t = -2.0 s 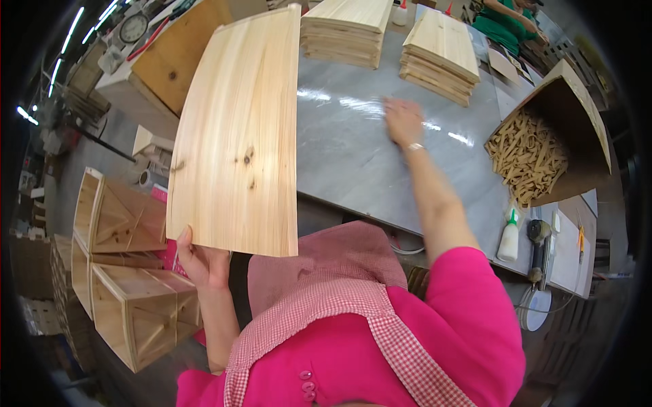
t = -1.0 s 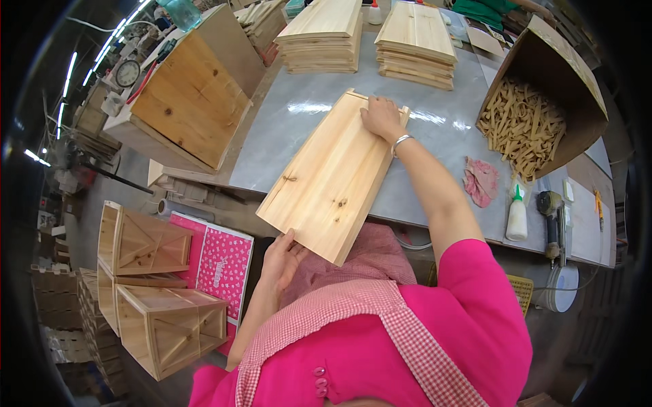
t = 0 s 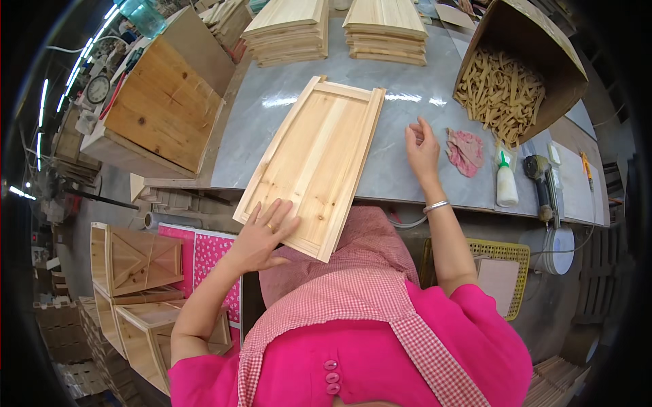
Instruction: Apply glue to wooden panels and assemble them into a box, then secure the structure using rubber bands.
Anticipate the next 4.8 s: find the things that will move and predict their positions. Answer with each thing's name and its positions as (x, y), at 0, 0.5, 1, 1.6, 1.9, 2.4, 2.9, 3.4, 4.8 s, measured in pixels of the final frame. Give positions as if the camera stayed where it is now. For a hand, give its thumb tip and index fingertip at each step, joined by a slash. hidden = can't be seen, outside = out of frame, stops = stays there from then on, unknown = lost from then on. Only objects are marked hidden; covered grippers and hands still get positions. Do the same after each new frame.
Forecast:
tapered wooden panel with plain frame: (316, 166) (295, 139) (329, 157) (360, 175) stops
tapered wooden panel with plain frame: (323, 159) (327, 154) (331, 149) (321, 149) (323, 153) (322, 139) (324, 126) (322, 132) (315, 216)
tapered wooden panel with X brace: (289, 12) (289, 12) (289, 12) (289, 12) (289, 12) (289, 12) (290, 7) (294, 19) (236, 182)
left hand: (283, 253)/(297, 220) (276, 208)/(271, 191) (282, 190)/(285, 188) (265, 198)/(268, 198) (269, 204)/(270, 204) (288, 55)/(295, 28) (303, 38)/(310, 30) (285, 50)/(262, 39) (221, 265)/(200, 249)
right hand: (407, 130)/(418, 119) (400, 130)/(408, 116) (405, 98)/(409, 88) (343, 91)/(352, 84) (344, 101)/(354, 94) (348, 103)/(357, 89) (349, 104)/(358, 89) (349, 104)/(358, 89) (291, 71)/(302, 66)

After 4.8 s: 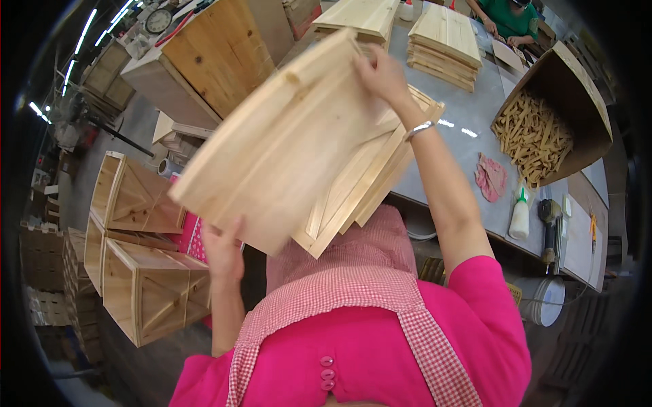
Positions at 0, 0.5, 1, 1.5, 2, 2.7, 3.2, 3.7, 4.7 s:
tapered wooden panel with plain frame: (379, 173) (379, 173) (379, 173) (374, 151) (380, 168) stops
tapered wooden panel with X brace: (280, 142) (312, 153) (319, 153) (334, 166) (348, 177) (353, 176) (362, 165) stops
tapered wooden panel with X brace: (346, 188) (346, 188) (353, 192) (288, 134) (314, 159) (307, 160) (305, 162) (308, 155) (321, 155)
left hand: (240, 218)/(222, 197) (271, 224)/(274, 207) (288, 219)/(298, 205) (222, 178)/(231, 167) (260, 191)/(265, 187) (255, 204)/(259, 199) (257, 198)/(258, 194) (253, 187)/(251, 184) (350, 126)/(354, 110)
right hand: (360, 58)/(368, 57) (415, 82)/(410, 88) (420, 113)/(427, 108) (428, 107)/(430, 104) (375, 95)/(384, 92) (372, 97)/(387, 95) (371, 105)/(375, 101) (372, 99)/(377, 94) (399, 106)/(413, 101)

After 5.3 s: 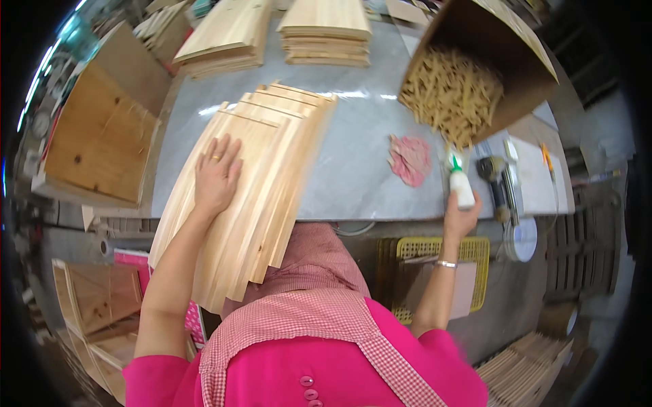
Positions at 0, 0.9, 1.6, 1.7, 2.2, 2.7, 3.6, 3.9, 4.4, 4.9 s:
white glue bottle with green nozzle: (461, 187) (308, 81) (291, 85) (295, 87) (316, 95) (321, 108) (315, 125) (325, 142) (329, 140) (281, 255)
left hand: (238, 163)/(237, 143) (242, 164)/(240, 144) (243, 164)/(241, 144) (241, 164)/(240, 143) (243, 163)/(242, 143) (243, 163)/(241, 143) (244, 162)/(239, 142) (241, 166)/(234, 142) (228, 216)/(219, 172) (231, 211)/(220, 167)
right hand: (455, 192)/(474, 193) (302, 81)/(322, 70) (286, 82)/(308, 74) (290, 84)/(312, 75) (313, 90)/(332, 87) (319, 106)/(340, 96) (313, 124)/(334, 114) (324, 147)/(343, 130) (332, 136)/(344, 137) (285, 253)/(298, 234)

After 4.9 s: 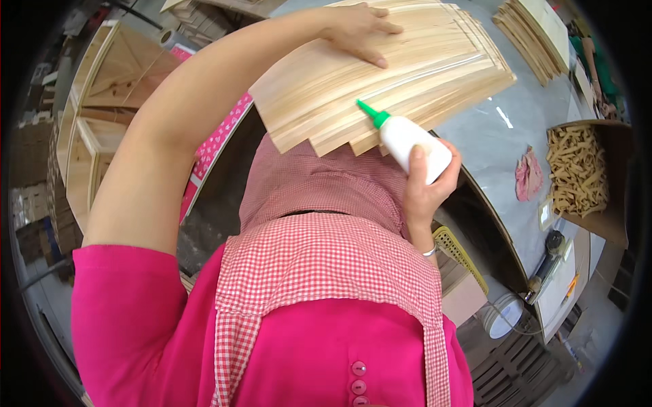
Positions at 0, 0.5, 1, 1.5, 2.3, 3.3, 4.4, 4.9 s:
tapered wooden panel with X brace: (346, 71) (346, 71) (346, 71) (346, 71) (346, 71) (346, 71) (346, 71) (345, 51)
white glue bottle with green nozzle: (412, 146) (433, 142) (469, 132) (513, 113) (392, 180) (520, 114) (400, 185) (530, 151)
right hand: (416, 148)/(436, 143) (438, 146)/(456, 144) (477, 142)/(478, 140) (519, 113)/(520, 124) (389, 186)/(412, 172) (525, 111)/(527, 125) (406, 189)/(422, 177) (539, 158)/(534, 159)

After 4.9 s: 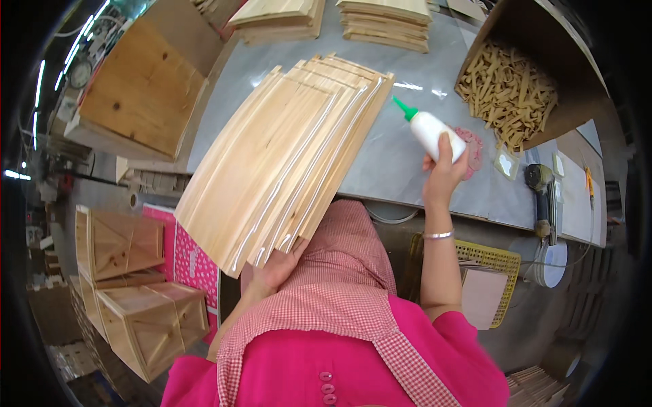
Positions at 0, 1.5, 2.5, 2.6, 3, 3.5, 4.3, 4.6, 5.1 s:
tapered wooden panel with plain frame: (346, 158) (342, 154) (349, 156) (347, 162) (349, 144) stops
tapered wooden panel with plain frame: (326, 163) (317, 158) (360, 146) (360, 144) (326, 135) (326, 135) (326, 135) (326, 135) (304, 127)
tapered wooden panel with X brace: (303, 168) (280, 178) (324, 165) (321, 167) hidden hidden hidden hidden hidden
tapered wooden panel with X brace: (255, 163) (239, 175) (275, 159) (271, 159) (239, 120) (222, 115) (193, 116) (205, 126) (175, 159)
white glue bottle with green nozzle: (435, 135) (354, 229) hidden hidden hidden hidden (507, 192) stops
cardboard box of rubber bands: (530, 79) (530, 79) (530, 79) (530, 79) (530, 79) (530, 79) (532, 59) (528, 71) (532, 78)
left hand: (260, 233)/(288, 222) (250, 222)/(283, 210) (208, 236)/(233, 216) (198, 231)/(226, 215) (175, 211)/(186, 188) (153, 242)/(164, 203) (155, 243)/(166, 202) (162, 237)/(169, 198) (151, 267)/(155, 231)
right hand: (445, 134)/(446, 137) (364, 225)/(381, 209) (482, 167)/(493, 159) (436, 156)/(449, 139) (285, 156)/(292, 130) (246, 218)/(222, 212) unknown

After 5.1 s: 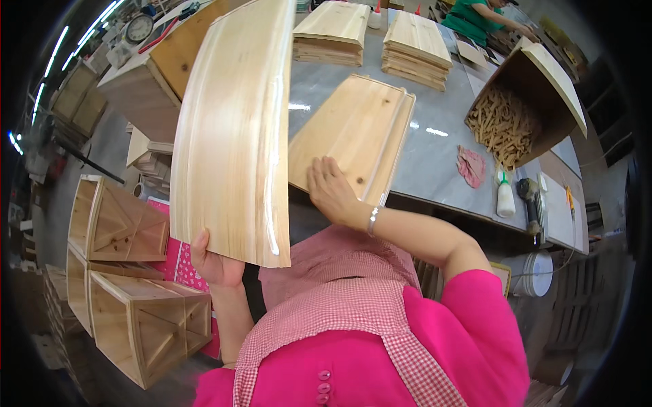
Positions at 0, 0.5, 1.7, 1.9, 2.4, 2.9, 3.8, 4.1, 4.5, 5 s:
tapered wooden panel with plain frame: (395, 148) (395, 148) (389, 156) (392, 158) stops
tapered wooden panel with plain frame: (348, 137) (297, 114) stops
tapered wooden panel with X brace: (232, 137) (241, 126) (352, 126) (348, 126) (343, 121) (339, 125) (334, 126) (334, 127) (331, 127) (337, 131)
small square plywood board: (490, 288) (490, 288) (490, 288) (490, 288) (490, 288) (490, 288) (530, 268) (451, 111) (407, 79) (402, 78)
left hand: (201, 234)/(209, 198) (206, 226)/(213, 191) (346, 195)/(340, 183) (345, 201)/(343, 191) (331, 190)/(327, 178) (321, 178)/(309, 158) (328, 188)/(322, 170) (330, 192)/(325, 176) (327, 197)/(324, 189) (333, 204)/(330, 195)
right hand: (319, 192)/(313, 166) (318, 190)/(319, 154) (385, 219)/(379, 192) (389, 218)/(385, 191) (473, 175)/(476, 172) (461, 267)/(484, 265) (536, 283)/(536, 285) (482, 130)/(479, 120) (428, 79)/(427, 78) (410, 70)/(415, 68)

